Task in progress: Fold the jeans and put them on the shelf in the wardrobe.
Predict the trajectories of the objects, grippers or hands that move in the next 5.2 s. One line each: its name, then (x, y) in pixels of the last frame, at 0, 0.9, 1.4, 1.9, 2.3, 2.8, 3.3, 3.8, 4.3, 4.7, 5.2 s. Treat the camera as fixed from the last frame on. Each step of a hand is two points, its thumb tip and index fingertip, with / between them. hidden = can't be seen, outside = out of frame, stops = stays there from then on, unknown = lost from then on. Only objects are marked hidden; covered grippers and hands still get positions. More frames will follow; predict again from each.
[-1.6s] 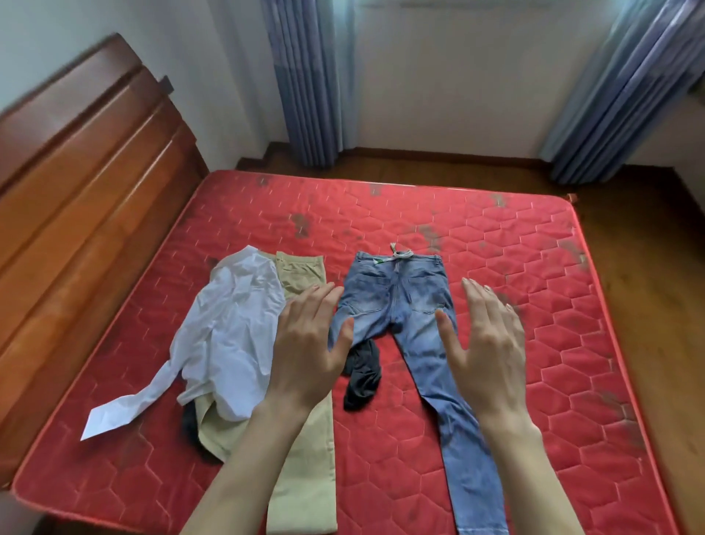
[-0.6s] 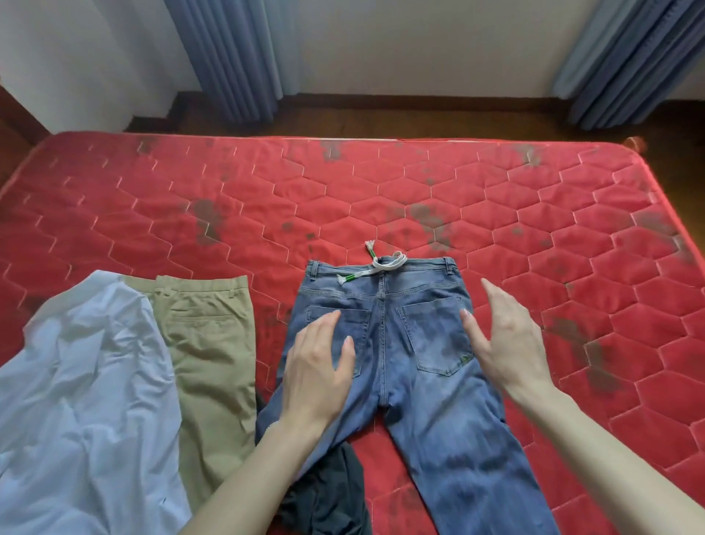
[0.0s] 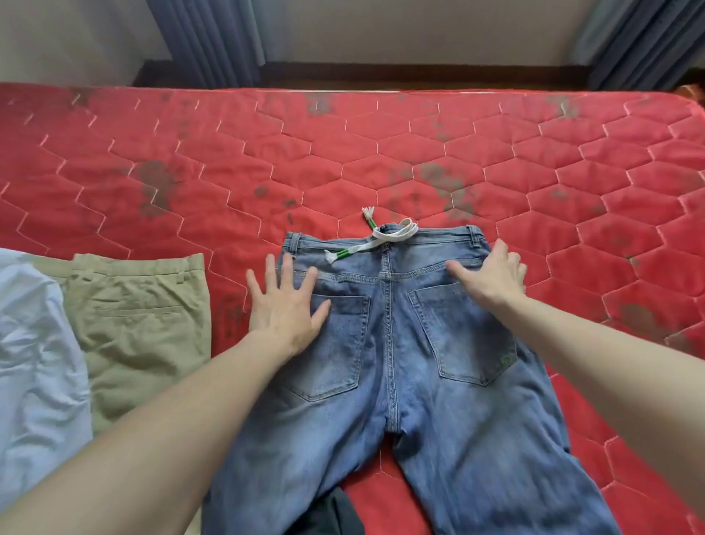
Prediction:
blue jeans: (394, 381) (463, 448) hidden hidden hidden hidden hidden hidden hidden hidden hidden
left hand: (325, 300)/(308, 268) (251, 265)/(236, 281) unknown
right hand: (446, 263)/(499, 245) outside unknown

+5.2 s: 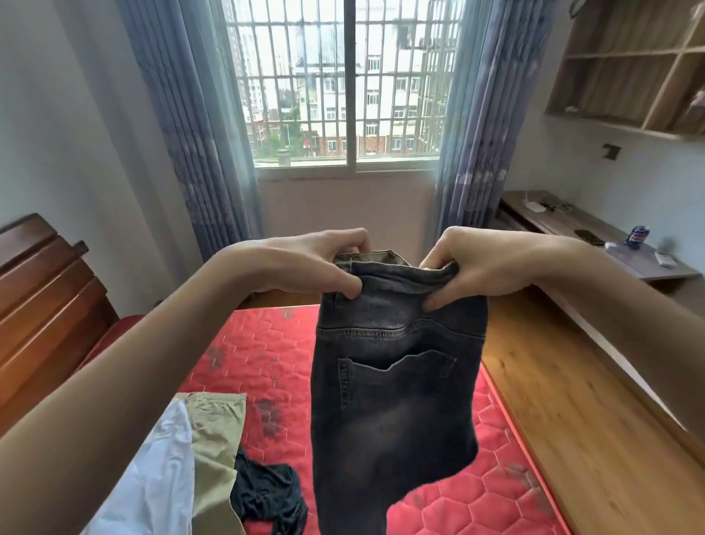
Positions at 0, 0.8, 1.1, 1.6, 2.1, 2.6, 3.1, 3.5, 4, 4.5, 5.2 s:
blue jeans: (394, 397) (366, 392) (347, 308) (362, 263) (368, 415) (372, 461) (375, 487) (376, 492) (377, 493) (378, 493) (381, 520)
left hand: (365, 296)/(371, 274) (355, 323)/(356, 315) (336, 216)/(332, 206) (346, 252)/(346, 245) (350, 520)/(355, 499) outside outside outside outside outside outside
right hand: (424, 307)/(416, 305) (392, 343)/(397, 329) (370, 219)/(371, 224) (389, 244)/(382, 247) (417, 521)/(411, 499) outside outside outside outside outside outside

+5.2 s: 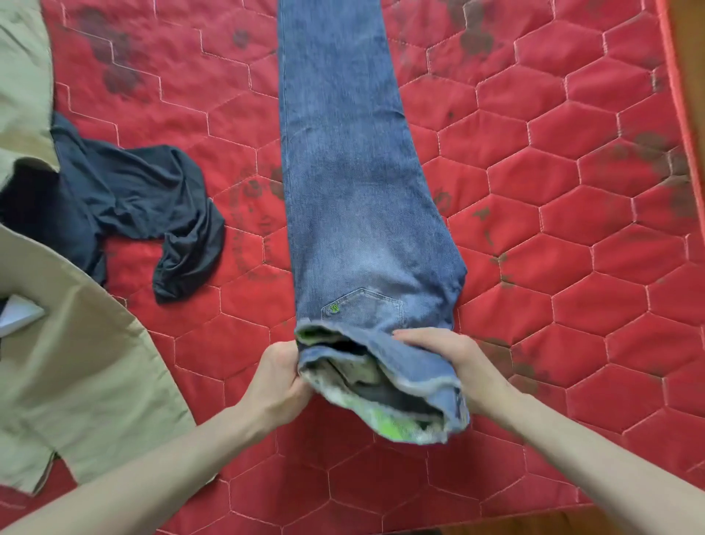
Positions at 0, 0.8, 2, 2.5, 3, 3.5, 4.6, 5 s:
blue jeans: (369, 237) (360, 211) (362, 185) (359, 188) (353, 246) (351, 219) stops
left hand: (326, 356)/(324, 366) (322, 280)/(324, 290) (372, 335)/(363, 263) (336, 347)/(347, 280) (320, 385)/(308, 356) (309, 292)/(310, 282) (322, 298)/(326, 252) (355, 313)/(332, 255)
right hand: (404, 366)/(392, 340) (427, 256)/(425, 276) (395, 344)/(381, 280) (426, 331)/(405, 287) (441, 382)/(439, 357) (415, 252)/(405, 260) (368, 299)/(379, 250) (369, 291)/(387, 239)

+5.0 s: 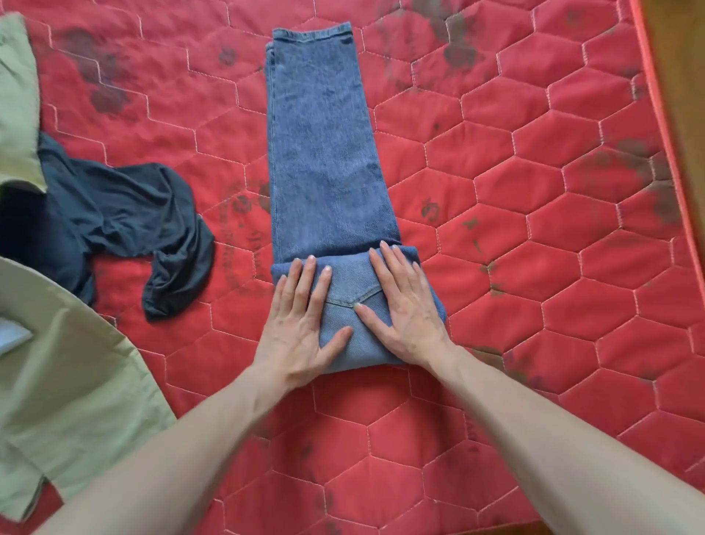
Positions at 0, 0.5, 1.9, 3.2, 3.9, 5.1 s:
blue jeans: (339, 237) (341, 243) (339, 232) (337, 215) (341, 221) (314, 208)
left hand: (347, 326)/(322, 269) (325, 379)/(341, 292) (272, 222)/(264, 233) (329, 242)/(309, 191) (316, 307)/(322, 225) (270, 195)/(249, 190)
right hand: (360, 304)/(377, 251) (369, 364)/(375, 285) (420, 201)/(421, 204) (345, 230)/(347, 189) (384, 299)/(364, 227) (367, 145)/(366, 145)

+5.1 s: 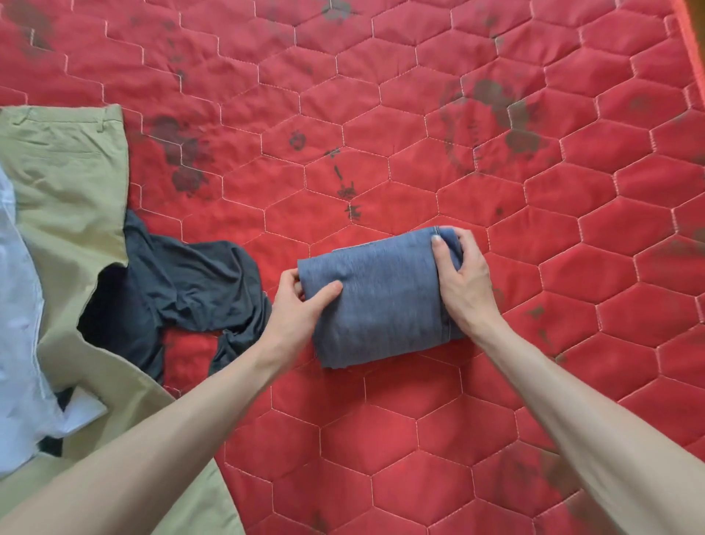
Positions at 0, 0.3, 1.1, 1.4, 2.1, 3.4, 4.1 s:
blue jeans: (381, 298) (378, 293) (377, 291) (370, 295) (368, 315) hidden hidden
left hand: (340, 286)/(316, 275) (331, 269)/(286, 249) (364, 292)/(307, 296) (356, 290)/(329, 292) (317, 299)/(329, 302) unknown
right hand: (437, 240)/(434, 237) (440, 243)/(455, 216) (431, 285)/(454, 270) (428, 255)/(419, 283) (411, 291)/(404, 286) unknown

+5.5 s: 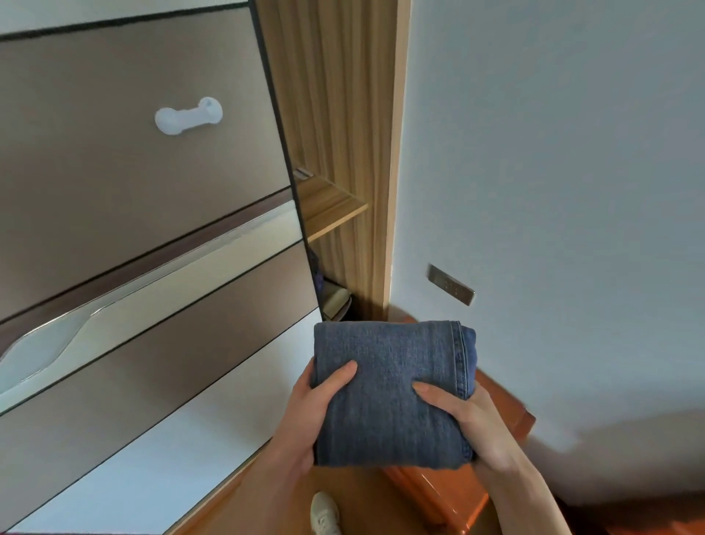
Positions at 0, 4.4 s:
blue jeans: (393, 394) (227, 276)
sliding wardrobe door: (149, 270) outside
left hand: (355, 364)/(342, 352) (91, 342)/(92, 324)
right hand: (413, 390)/(418, 370) (231, 266)/(250, 263)

